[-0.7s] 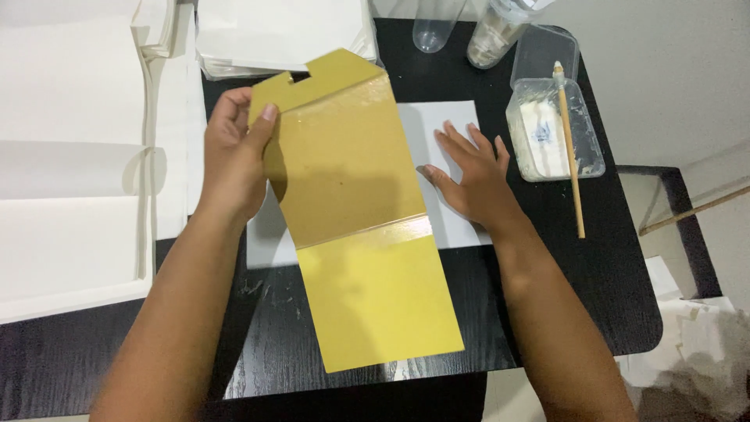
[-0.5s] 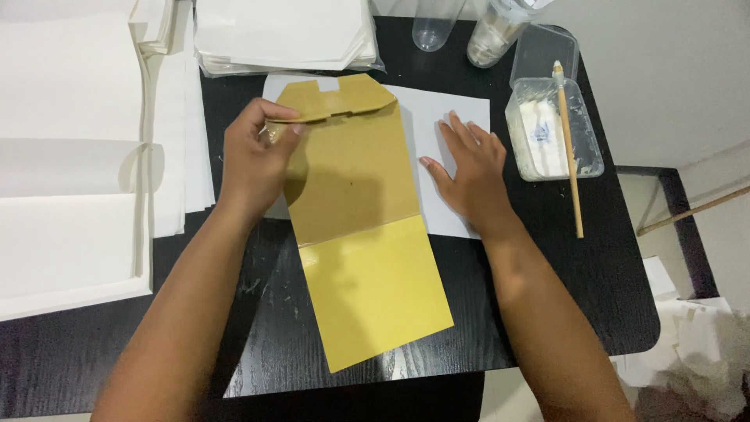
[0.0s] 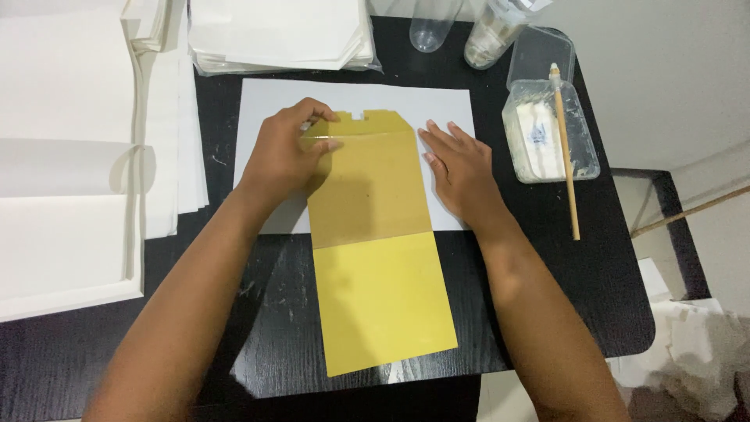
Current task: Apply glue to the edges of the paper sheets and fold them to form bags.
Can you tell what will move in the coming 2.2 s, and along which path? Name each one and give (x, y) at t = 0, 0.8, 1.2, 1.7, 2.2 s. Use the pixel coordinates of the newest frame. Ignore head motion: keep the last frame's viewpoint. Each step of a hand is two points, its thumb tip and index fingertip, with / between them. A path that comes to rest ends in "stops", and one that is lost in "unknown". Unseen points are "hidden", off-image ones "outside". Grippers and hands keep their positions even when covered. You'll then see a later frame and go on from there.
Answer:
left hand: (336, 144)/(334, 117) (328, 121)/(343, 126) (331, 119)/(347, 125) (333, 126)/(348, 126) (329, 133)/(346, 127)

